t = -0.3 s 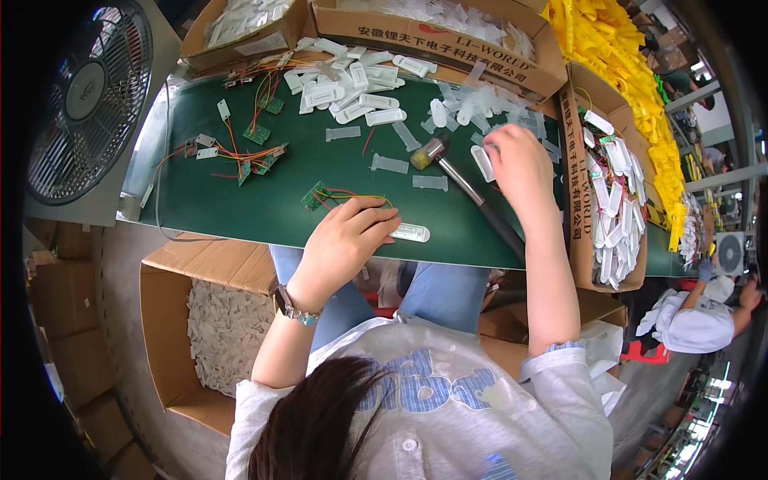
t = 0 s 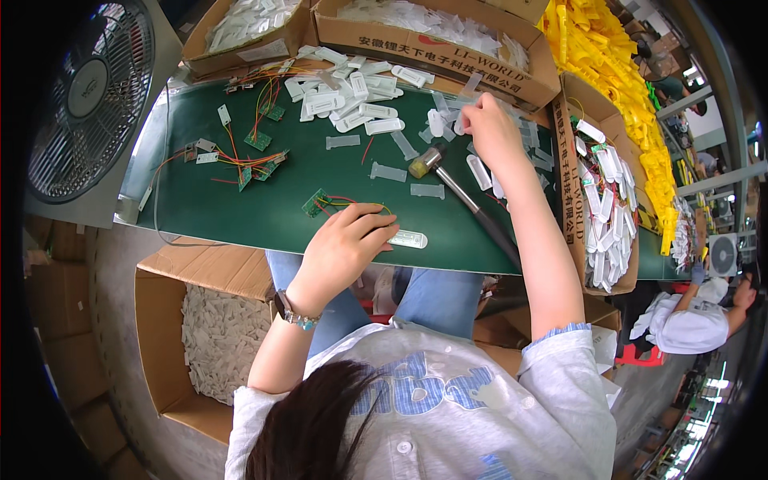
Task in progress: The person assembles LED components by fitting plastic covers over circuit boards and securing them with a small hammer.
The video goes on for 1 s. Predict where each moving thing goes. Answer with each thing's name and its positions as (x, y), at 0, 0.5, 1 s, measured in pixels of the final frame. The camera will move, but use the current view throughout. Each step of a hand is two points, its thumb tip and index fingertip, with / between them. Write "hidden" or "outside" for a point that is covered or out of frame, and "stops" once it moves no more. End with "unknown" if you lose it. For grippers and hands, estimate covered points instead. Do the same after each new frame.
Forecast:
translucent plastic cover: (461, 121) (449, 172) (437, 229)
left hand: (385, 247)/(393, 230) (386, 249)/(393, 231) (389, 250)/(395, 212)
right hand: (472, 125)/(470, 121) (455, 174)/(450, 164) (442, 241)/(440, 225)

